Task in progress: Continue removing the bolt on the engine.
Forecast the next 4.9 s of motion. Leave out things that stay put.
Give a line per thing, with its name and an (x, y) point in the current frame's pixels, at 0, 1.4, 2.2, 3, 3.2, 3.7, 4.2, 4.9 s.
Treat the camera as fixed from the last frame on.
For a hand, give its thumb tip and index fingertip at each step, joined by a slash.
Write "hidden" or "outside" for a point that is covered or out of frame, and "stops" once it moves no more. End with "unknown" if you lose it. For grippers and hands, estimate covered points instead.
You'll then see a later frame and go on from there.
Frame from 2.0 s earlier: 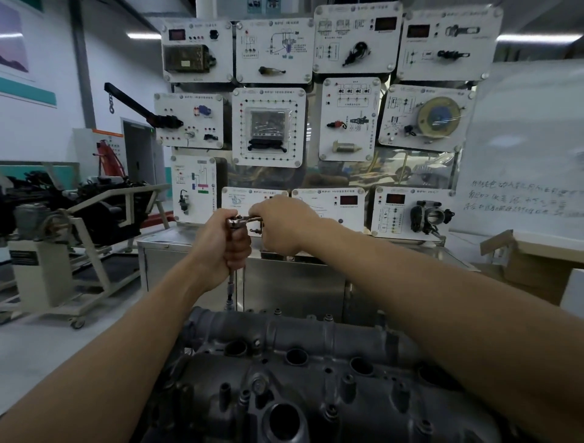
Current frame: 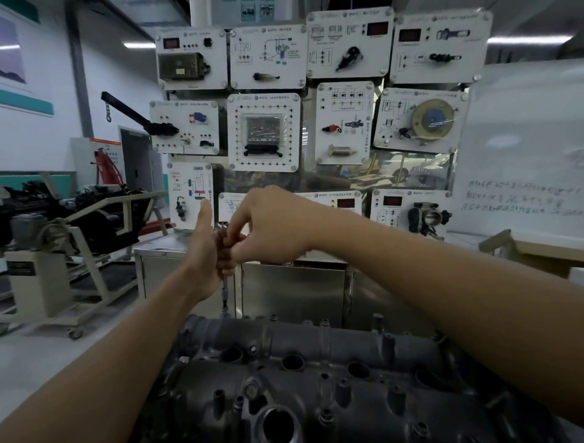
red-handled ratchet wrench with extension: (224, 237) (237, 229) (219, 287) (232, 227) (221, 282) (232, 226) (223, 226) (225, 225)
left hand: (211, 201)/(230, 239) (207, 198)/(224, 247) (203, 196)/(251, 246) (208, 198)/(223, 247) (217, 198)/(257, 241) (205, 198)/(233, 249) stops
right hand: (231, 253)/(232, 253) (257, 244)/(281, 249) (200, 253)/(209, 259) (261, 252)/(266, 253) (210, 250)/(220, 255) (267, 240)/(255, 235) (229, 242)/(234, 246) (236, 223)/(248, 248)

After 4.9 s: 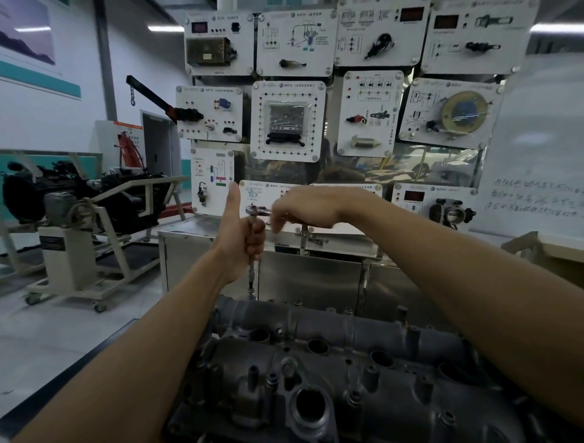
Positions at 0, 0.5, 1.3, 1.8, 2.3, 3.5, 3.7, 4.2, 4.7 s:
red-handled ratchet wrench with extension: (257, 212) (260, 222) (253, 213) (263, 213) (271, 215) (259, 213) (258, 212) (275, 215) (254, 210)
left hand: (236, 184)/(267, 234) (241, 189)/(261, 229) (246, 203)/(250, 230) (253, 208)/(255, 226) (265, 209)/(262, 232) (257, 210)/(256, 232) (248, 207)/(249, 226) (264, 202)/(272, 233) (243, 202)/(246, 226)
right hand: (269, 211)/(278, 235) (240, 196)/(252, 229) (274, 216)/(274, 226) (293, 218)/(299, 224) (309, 216)/(297, 223) (293, 206)/(271, 212) (297, 217)/(292, 219) (311, 218)/(293, 222) (286, 213)/(288, 217)

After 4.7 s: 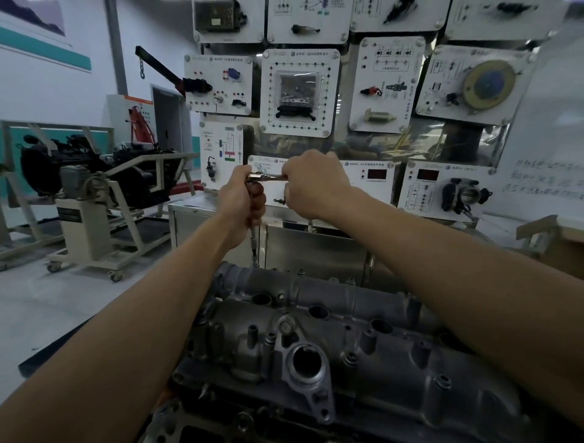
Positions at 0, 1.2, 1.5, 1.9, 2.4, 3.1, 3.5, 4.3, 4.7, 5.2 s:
red-handled ratchet wrench with extension: (259, 177) (256, 189) (274, 182) (269, 181) (280, 181) (267, 183) (273, 179) (280, 181) (261, 172) (244, 179)
left hand: (249, 170)/(250, 193) (256, 183)/(267, 190) (265, 176)/(272, 198) (256, 170)/(262, 193) (262, 161)/(283, 201) (251, 165)/(271, 194) (262, 161)/(276, 201) (264, 160)/(276, 198) (242, 153)/(260, 180) (227, 165)/(239, 188)
right hand: (291, 181)/(293, 185) (258, 191)/(270, 190) (310, 184)/(301, 186) (307, 191)/(310, 197) (322, 188)/(315, 188) (278, 187)/(307, 200) (310, 179)/(301, 187) (317, 188)/(311, 187) (278, 216)/(320, 174) (253, 259)/(256, 262)

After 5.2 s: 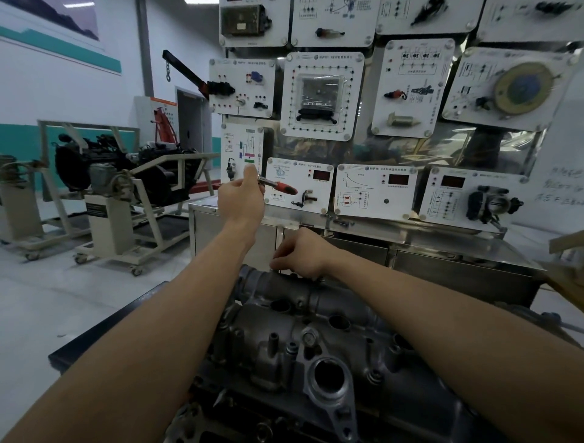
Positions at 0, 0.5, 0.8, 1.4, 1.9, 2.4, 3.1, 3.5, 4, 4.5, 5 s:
red-handled ratchet wrench with extension: (266, 183) (268, 185) (269, 184) (262, 184) (265, 184) (264, 184) (266, 186) (267, 186) (266, 186) (266, 187) (302, 156)
long steel bolt: (272, 269) (274, 269) (274, 264) (274, 266) hidden hidden hidden hidden hidden (275, 257) (385, 213)
left hand: (251, 168)/(262, 192) (255, 169)/(264, 190) (255, 171)/(263, 191) (255, 174)/(265, 192) (255, 179)/(267, 192) (254, 178)/(267, 193) (256, 179)/(267, 194) (257, 179)/(267, 193) (257, 178)/(267, 194) (258, 179)/(267, 194) (292, 153)/(303, 168)
right hand: (272, 263)/(275, 267) (265, 256)/(275, 263) (276, 263)/(270, 253) (275, 261)/(268, 258) (266, 259)/(267, 259) (265, 260)/(272, 264) (274, 259)/(270, 261) (270, 258)/(272, 266) (271, 258)/(273, 264) (276, 240)/(272, 240) (392, 185)/(384, 195)

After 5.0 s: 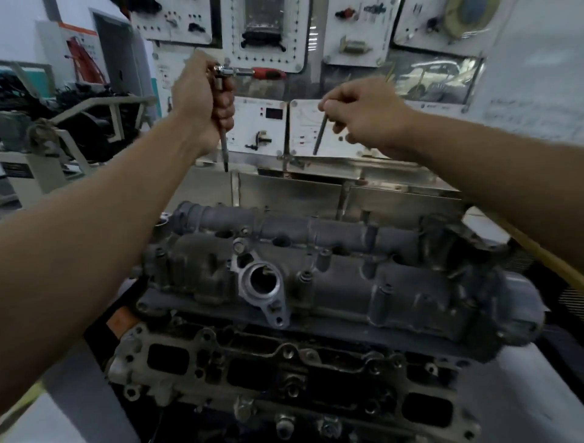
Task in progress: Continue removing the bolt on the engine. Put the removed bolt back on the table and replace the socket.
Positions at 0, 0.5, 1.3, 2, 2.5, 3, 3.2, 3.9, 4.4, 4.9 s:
red-handled ratchet wrench with extension: (228, 73) outside outside outside (426, 89) (260, 106) (270, 121) (281, 123) (280, 125) (269, 170)
long steel bolt: (320, 134) outside outside hidden hidden hidden hidden hidden hidden hidden
left hand: (218, 70)/(231, 87) outside outside outside (425, 68)/(431, 110) (254, 95)/(260, 118) (265, 110)/(269, 130) (276, 109)/(281, 134) (272, 112)/(280, 133) (259, 118)/(274, 130)
right hand: (325, 103)/(317, 115) outside outside outside (469, 137)/(457, 106) (293, 114)/(294, 119) (301, 119)/(298, 132) (311, 124)/(310, 133) (309, 133)/(306, 140) (269, 123)/(290, 160)

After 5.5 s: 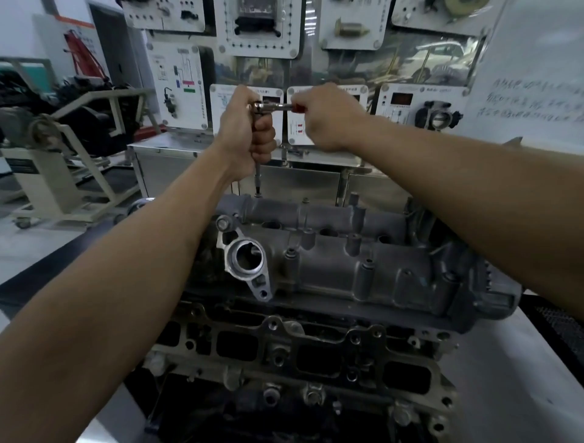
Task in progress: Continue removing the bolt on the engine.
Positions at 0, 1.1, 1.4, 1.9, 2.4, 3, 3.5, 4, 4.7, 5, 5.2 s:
red-handled ratchet wrench with extension: (264, 108) (259, 107) (254, 162) (273, 111) (267, 109) (261, 107) (273, 109) (262, 106) (268, 108) (260, 104) (268, 108)
left hand: (255, 101)/(256, 125) (252, 102)/(252, 124) (249, 100)/(267, 120) (268, 123)/(279, 129) (273, 129)/(261, 127) (271, 128)/(262, 136) (267, 129)/(276, 136) (271, 129)/(257, 132) (263, 133)/(266, 136) (271, 136)/(255, 136) (274, 133)/(272, 130)
right hand: (315, 116)/(301, 121) (292, 115)/(289, 109) (253, 119)/(252, 126) (313, 121)/(304, 125) (300, 108)/(299, 116) (267, 110)/(306, 122) (310, 119)/(305, 121) (281, 117)/(299, 127) (307, 113)/(309, 119) (294, 104)/(304, 119) (318, 110)/(309, 109)

